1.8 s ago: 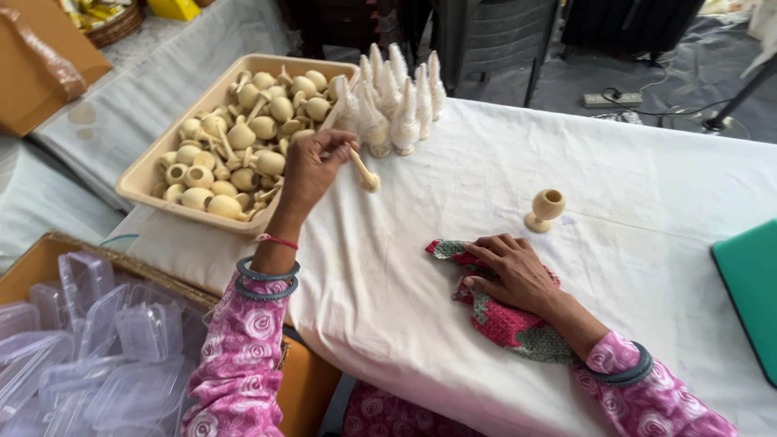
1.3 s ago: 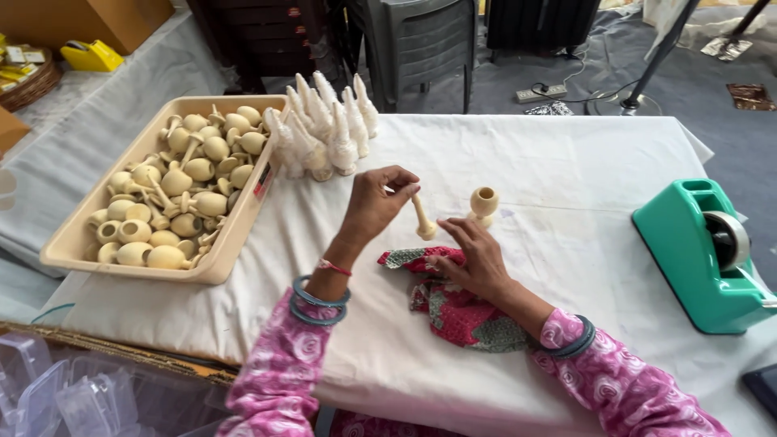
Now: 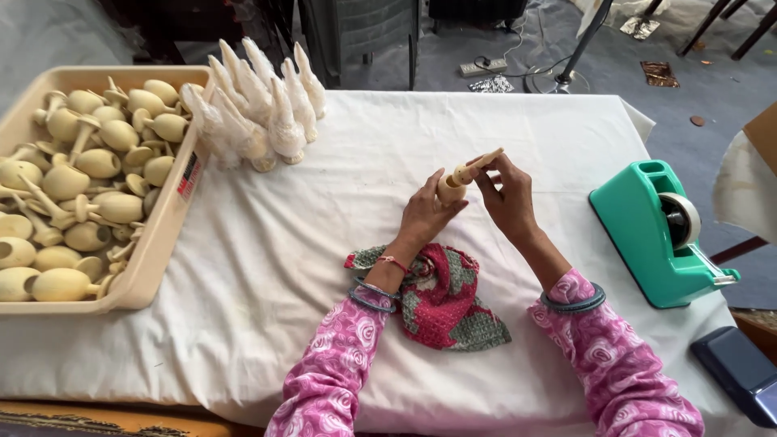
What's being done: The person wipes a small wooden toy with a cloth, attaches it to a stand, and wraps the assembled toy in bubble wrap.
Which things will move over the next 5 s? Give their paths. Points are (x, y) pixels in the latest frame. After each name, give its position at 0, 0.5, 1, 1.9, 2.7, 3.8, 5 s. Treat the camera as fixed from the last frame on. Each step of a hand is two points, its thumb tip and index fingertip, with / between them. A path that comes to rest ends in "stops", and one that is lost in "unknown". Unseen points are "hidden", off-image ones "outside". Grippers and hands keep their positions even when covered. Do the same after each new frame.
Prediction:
wooden goblet-shaped toy base: (450, 189) (451, 187) (451, 189) (452, 189) (433, 214) (450, 193) (445, 194)
slender wooden spire: (477, 165) (472, 165) (472, 164) (481, 154) (433, 152) hidden hidden
left hand: (470, 203)/(442, 169) (470, 201)/(451, 177) (468, 205)/(450, 176) (467, 203)/(448, 176) (440, 155)/(431, 136) (116, 228)/(103, 218) (275, 147)/(267, 151)
right hand: (471, 169)/(474, 161) (465, 172)/(466, 165) (458, 182)/(460, 165) (456, 176)/(459, 161) (432, 205)/(442, 175) (429, 224)/(424, 210) (431, 210)/(432, 188)

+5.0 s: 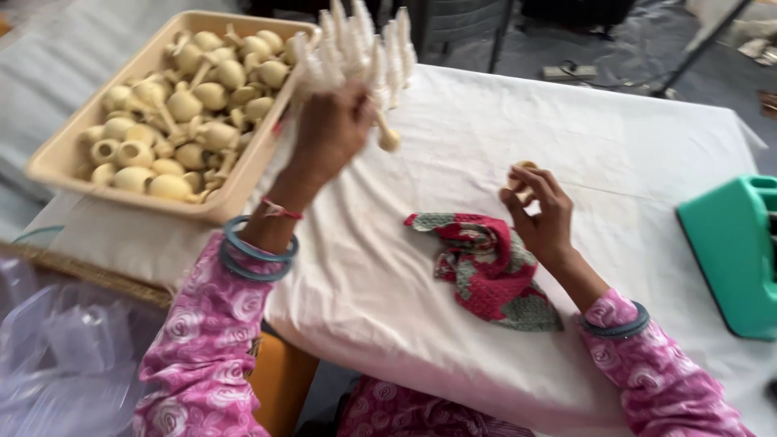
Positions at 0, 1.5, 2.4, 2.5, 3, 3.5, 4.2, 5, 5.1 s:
wooden goblet-shaped toy base: (522, 177) (529, 177) (533, 176) (532, 175) (533, 185) (536, 185) (468, 139) (513, 179) (519, 184)
slender wooden spire: (385, 129) (558, 154) (559, 152) (554, 149) (558, 149) (561, 147) (461, 97) (584, 133) (587, 134)
red and grey knitted cloth: (488, 269) (488, 269) (488, 269) (488, 269) (488, 269) (488, 269) (488, 269) (530, 196) (531, 200)
left hand: (374, 97)/(366, 100) (550, 196)/(531, 168) (549, 195)/(529, 168) (549, 192)/(529, 166) (556, 202)/(546, 176) (558, 198)/(537, 181) (488, 129)/(475, 126) (544, 187)/(552, 169) (544, 192)/(555, 176)
right hand: (504, 191)/(510, 168) (535, 166)/(541, 156) (536, 164)/(545, 157) (534, 162)/(540, 157) (541, 166)/(526, 156) (549, 158)/(528, 162) (481, 236)/(485, 203) (545, 170)/(555, 152) (546, 174)/(552, 161)

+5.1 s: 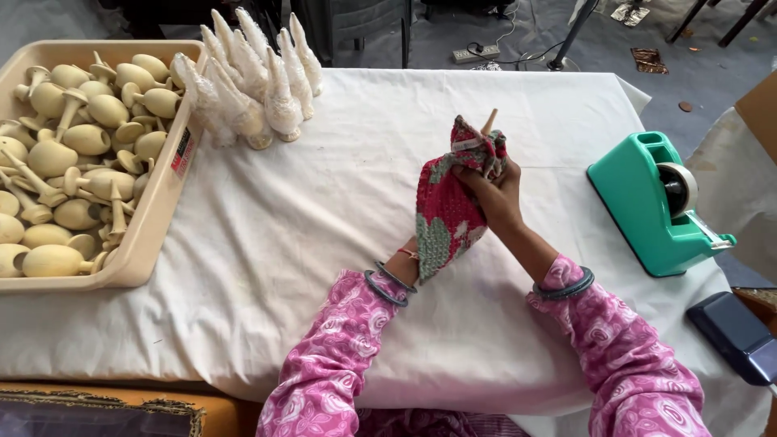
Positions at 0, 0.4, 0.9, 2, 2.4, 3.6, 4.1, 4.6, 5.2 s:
wooden goblet-shaped toy base: (438, 182) (465, 198) hidden hidden (439, 157) (435, 159) (438, 162) (438, 161) (456, 182)
slender wooden spire: (488, 124) (496, 127) (471, 131) (453, 127) (445, 125) (418, 129) (424, 125) (426, 123) (469, 153)
red and grey knitted cloth: (452, 197) (489, 209) (441, 195) (498, 167) (450, 218) (470, 215) (456, 223) (460, 222) (468, 219)
left hand: (463, 184)/(470, 167) (473, 217)/(481, 191) (475, 191)/(478, 171) (454, 178)/(475, 181) (422, 151)/(455, 153) (443, 161)/(443, 144) (456, 168)/(439, 152) (449, 172)/(443, 149) (464, 195)/(465, 160)
right hand: (460, 169)/(462, 156) (485, 174)/(471, 169) (451, 174)/(461, 158) (519, 134)/(517, 139) (448, 185)/(454, 159) (474, 163)/(472, 156) (448, 189)/(456, 176) (448, 185)/(452, 171) (475, 164)/(465, 155)

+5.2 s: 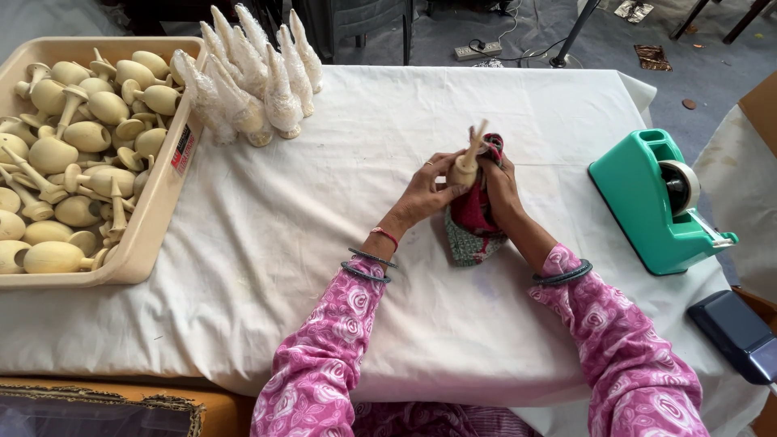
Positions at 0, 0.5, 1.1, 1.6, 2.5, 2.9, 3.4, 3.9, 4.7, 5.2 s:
wooden goblet-shaped toy base: (461, 175) (457, 175) (457, 174) (455, 172) (450, 171) (450, 176) (431, 158) (453, 159) (441, 153) (445, 155)
slender wooden spire: (475, 144) (471, 146) (466, 146) (465, 136) (461, 137) (460, 148) (420, 118) (458, 110) (444, 107) (456, 115)
red and grey knitted cloth: (474, 212) (472, 213) (473, 215) (472, 211) (472, 212) (471, 215) (463, 215) (466, 222) (469, 223) (463, 227)
left hand: (470, 188)/(471, 152) (464, 186)/(455, 143) (468, 190)/(465, 149) (469, 182)/(459, 142) (460, 185)/(441, 130) (459, 191)/(448, 137) (450, 161)/(432, 141) (461, 166)/(459, 141) (450, 159)/(441, 137) (456, 166)/(443, 139)
right hand: (480, 156)/(471, 147) (463, 163)/(472, 149) (460, 168)/(465, 158) (480, 152)/(480, 150) (473, 155)/(467, 158) (474, 159)/(463, 147) (469, 165)/(469, 138) (443, 184)/(440, 170) (443, 182)/(447, 162) (463, 158)/(460, 142)

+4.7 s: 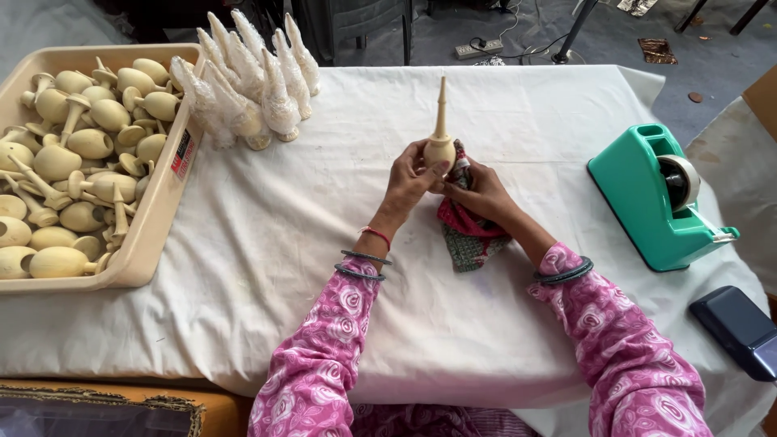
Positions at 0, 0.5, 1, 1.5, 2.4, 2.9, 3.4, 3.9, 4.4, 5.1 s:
wooden goblet-shaped toy base: (438, 155) (443, 158) (447, 158) (465, 174) (452, 166) (466, 174) (452, 183) (466, 196) (463, 193) (440, 183)
slender wooden spire: (441, 110) (453, 118) (459, 120) (488, 132) (445, 121) (454, 133) (464, 155) (490, 168) (484, 166) (450, 135)
red and grey knitted cloth: (467, 225) (461, 229) (471, 212) (479, 222) (546, 247) (554, 230) stops
left hand: (447, 162)/(439, 140) (454, 168)/(440, 141) (456, 168)/(445, 139) (473, 184)/(463, 158) (458, 165)/(451, 147) (471, 175)/(468, 163) (476, 186)/(464, 162) (486, 205)/(451, 139) (482, 198)/(441, 144) (469, 184)/(454, 163)
right hand: (441, 184)/(445, 164) (460, 160)/(457, 145) (485, 146)/(487, 134) (467, 153)/(480, 139) (532, 184)/(550, 181) (456, 195)/(481, 158) (479, 196)/(481, 170) (472, 186)/(461, 169) (463, 182)/(460, 168) (432, 168)/(439, 145)

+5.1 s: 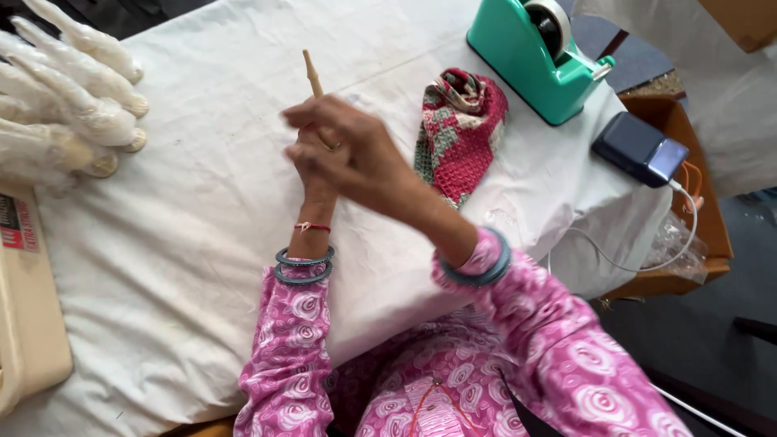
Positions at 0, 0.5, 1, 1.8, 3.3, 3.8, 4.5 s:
slender wooden spire: (313, 76) (313, 84) (320, 89) (326, 90) (322, 107) stops
clear bubble wrap sheet: hidden hidden hidden (672, 312) (399, 175) (387, 172) (395, 222)
left hand: (356, 127)/(332, 109) (356, 118)/(313, 97) (358, 124)/(319, 104) (360, 129)/(321, 107) (374, 168)/(373, 139) (329, 165)/(332, 183) (354, 257)/(343, 182)
right hand: (290, 151)/(287, 118) (453, 350)/(437, 347) (687, 263)/(697, 259) (665, 285)/(681, 283) (444, 118)/(427, 116) (443, 124)/(456, 144) (410, 197)/(400, 182)

